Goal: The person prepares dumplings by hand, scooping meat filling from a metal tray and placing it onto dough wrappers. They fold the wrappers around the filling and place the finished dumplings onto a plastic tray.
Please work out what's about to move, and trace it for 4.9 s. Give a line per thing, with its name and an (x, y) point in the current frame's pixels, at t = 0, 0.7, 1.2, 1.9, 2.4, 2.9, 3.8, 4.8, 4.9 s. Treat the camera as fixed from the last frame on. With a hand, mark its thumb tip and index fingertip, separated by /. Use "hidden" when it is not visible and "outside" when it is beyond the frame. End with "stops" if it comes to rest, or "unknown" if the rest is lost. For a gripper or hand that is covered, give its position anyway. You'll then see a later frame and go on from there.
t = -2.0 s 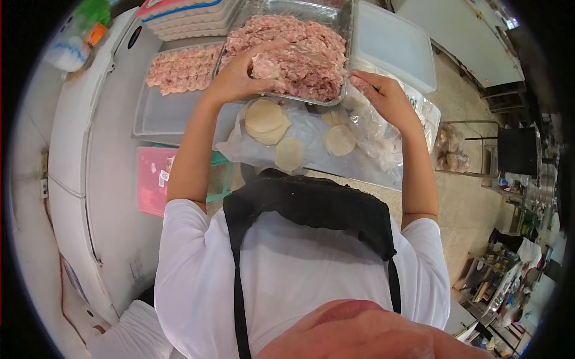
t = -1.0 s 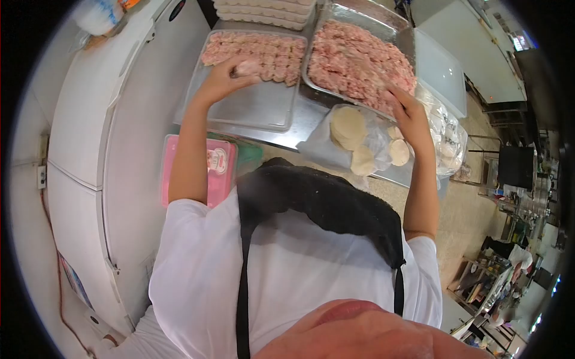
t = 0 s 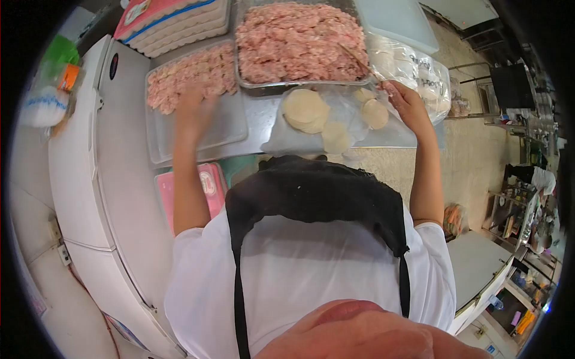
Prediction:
flat metal spreading knife: (361, 63) (363, 124) (324, 149) (338, 106) (335, 70) (282, 93) (304, 72) (313, 57) (316, 54)
round dumpling wrapper: hidden hidden hidden hidden hidden (285, 107) (210, 92) (251, 73) (262, 56)
left hand: (213, 96)/(207, 82) (336, 97)/(334, 94) (332, 102)/(333, 99) (309, 42)/(305, 35) (305, 101)/(308, 91) (270, 111)/(271, 110) (200, 92)/(198, 81) (233, 67)/(243, 58) (237, 47)/(252, 39)
right hand: (387, 86)/(381, 88) (384, 127)/(386, 121) (344, 147)/(343, 138) (371, 120)/(368, 111) (365, 92)/(367, 88) (309, 102)/(313, 95) (327, 77)/(343, 71) (316, 63)/(313, 66) (319, 56)/(311, 61)

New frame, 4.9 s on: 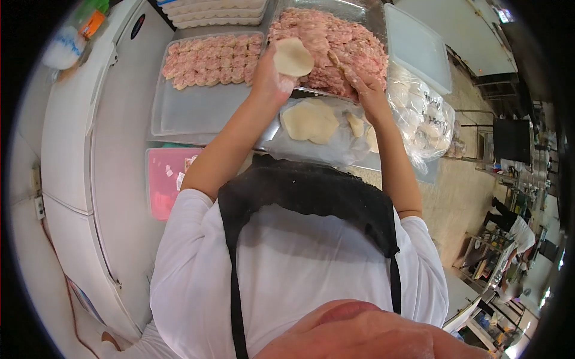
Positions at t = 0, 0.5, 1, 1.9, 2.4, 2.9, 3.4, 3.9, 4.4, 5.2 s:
flat metal spreading knife: (343, 70) (358, 65) (367, 81) (344, 93) (346, 58) (366, 62) (381, 74) (374, 81) (364, 71) (315, 75)
round dumpling wrapper: (293, 57) (329, 60) (344, 59) (271, 46) (295, 45) (307, 52) (342, 59) (338, 69) (318, 64) (153, 89)
left hand: (273, 42)/(288, 39) (311, 26)/(326, 29) (321, 37)/(342, 38) (291, 61)/(283, 37) (327, 70)/(317, 59) (327, 67)/(321, 66) (359, 80)/(353, 53) (352, 89)/(342, 62) (335, 81)/(321, 59) (159, 95)/(151, 82)
right hand: (346, 73)/(337, 75) (378, 88)/(379, 83) (394, 101)/(392, 93) (364, 97)/(370, 101) (373, 79)/(370, 70) (389, 81)/(387, 71) (403, 92)/(396, 84) (397, 94)/(396, 86) (395, 93)/(393, 83) (333, 105)/(336, 97)

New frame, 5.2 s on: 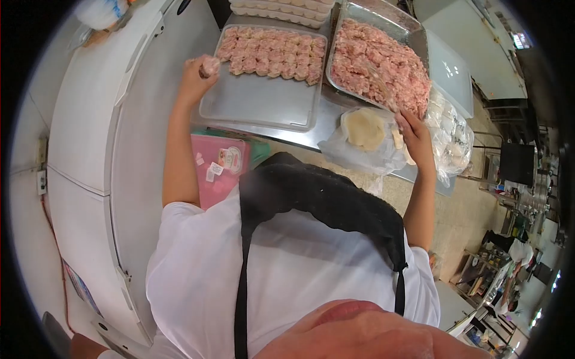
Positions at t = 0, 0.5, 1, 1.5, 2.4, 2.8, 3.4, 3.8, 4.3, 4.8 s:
flat metal spreading knife: (385, 90) (393, 91) (388, 101) (392, 107) (394, 107) (392, 110) (431, 113) (444, 119) (434, 115) (424, 103)
round dumpling wrapper: (209, 66) (222, 63) stops
round dumpling wrapper: hidden hidden hidden hidden hidden hidden hidden (410, 143) (409, 137) (386, 110)
left hand: (217, 74)/(208, 60) (223, 69)/(216, 53) (220, 69)/(220, 53) (219, 72)/(217, 56) (219, 70)/(217, 48) (217, 74)/(217, 58) (272, 70)/(271, 57) (404, 146)/(409, 143) (406, 125)/(404, 124) (384, 97)/(386, 95)
right hand: (398, 119)/(397, 112) (402, 121)/(398, 115) (393, 122)/(390, 117) (396, 131)/(393, 126) (400, 131)/(398, 123) (397, 133)/(395, 127) (444, 131)/(445, 127) (454, 126)/(458, 128) (442, 120)/(446, 123) (433, 115)/(429, 111)

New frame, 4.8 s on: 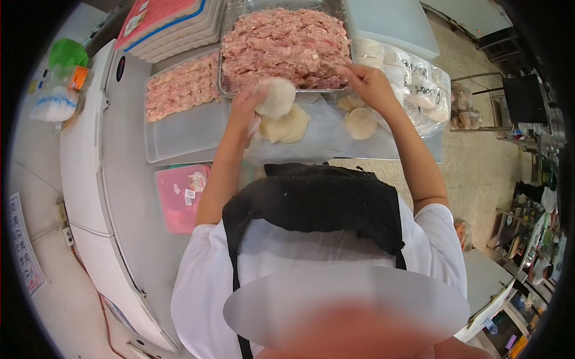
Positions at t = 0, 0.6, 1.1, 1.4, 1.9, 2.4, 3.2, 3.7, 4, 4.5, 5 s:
flat metal spreading knife: (325, 64) (326, 69) (323, 82) (312, 47) (280, 61) (289, 46) (318, 53) (296, 59) (329, 54) (314, 71) (256, 88)
round dumpling wrapper: (275, 97) (228, 53) (246, 73) (269, 62) (245, 60) (247, 44) (257, 51) (268, 54) (269, 65) (268, 74) (177, 109)
left hand: (260, 87)/(272, 81) (203, 47)/(223, 40) (225, 65)/(240, 59) (239, 50)/(259, 45) (217, 37)/(243, 33) (263, 58)/(253, 15) (274, 64)/(270, 30) (278, 67)/(273, 51) (292, 75)/(281, 47) (286, 87)/(278, 65) (188, 123)/(180, 104)
right hand: (343, 72)/(342, 69) (349, 71)/(364, 73) (336, 81)/(339, 87) (332, 55)/(330, 65) (304, 75)/(307, 69) (325, 67)/(317, 74) (350, 73)/(347, 68) (329, 75)/(329, 67) (369, 75)/(362, 65) (352, 82)/(351, 72) (286, 105)/(288, 92)

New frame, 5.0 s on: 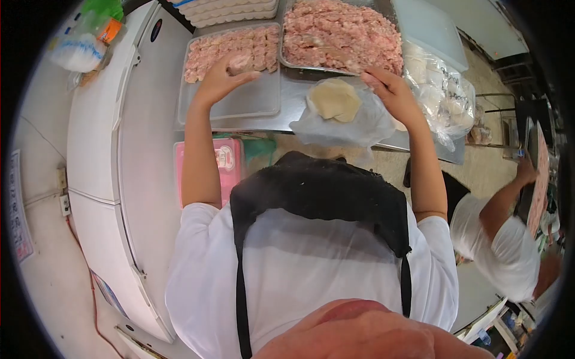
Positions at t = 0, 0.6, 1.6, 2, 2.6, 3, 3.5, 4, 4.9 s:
flat metal spreading knife: (337, 57) (376, 87) (407, 63) (397, 74) (368, 66) (376, 51) (364, 40) (380, 50) (363, 39)
round dumpling wrapper: (240, 63) (270, 77) (273, 71) stops
round dumpling wrapper: hidden hidden hidden (333, 92) (342, 84) (343, 74) (348, 25) (361, 30) (334, 33)
left hand: (253, 77)/(244, 58) (275, 81)/(261, 57) (340, 104)/(340, 96) (331, 95)/(329, 93) (340, 88)/(348, 81) (343, 74)/(350, 68) (308, 6)/(338, 12) (327, 8)/(351, 10) (310, 8)/(328, 9)
right hand: (365, 78)/(364, 69) (389, 119)/(384, 111) (423, 65)/(430, 67) (403, 76)/(411, 82) (376, 66)/(384, 70) (384, 50)/(377, 60) (379, 54)/(376, 51) (400, 65)/(393, 60) (390, 56)/(390, 51)

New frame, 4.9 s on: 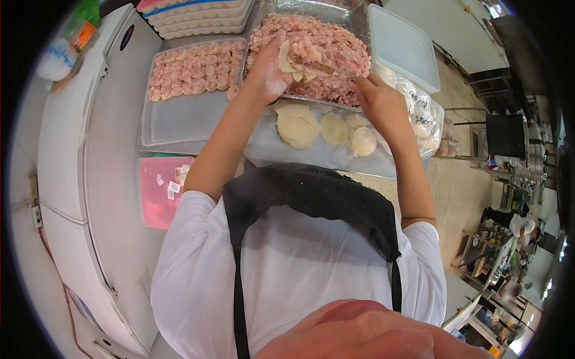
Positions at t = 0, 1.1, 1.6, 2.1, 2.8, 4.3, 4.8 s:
flat metal spreading knife: (328, 69) (370, 73) (348, 74) (353, 77) (301, 95) (361, 105) (375, 88)
round dumpling wrapper: (297, 61) (341, 65) (317, 65) (316, 72) (270, 84) (222, 98) (222, 98)
left hand: (275, 33)/(295, 34) (355, 82)/(352, 43) (333, 79)/(321, 60) (329, 88)/(321, 60) (289, 95)/(276, 65) (234, 106)/(234, 89) (335, 140)/(340, 138)
right hand: (354, 89)/(356, 83) (407, 97)/(398, 89) (372, 93)/(371, 85) (384, 95)/(381, 88) (351, 107)/(348, 93) (375, 134)/(368, 131) (395, 112)/(386, 112)

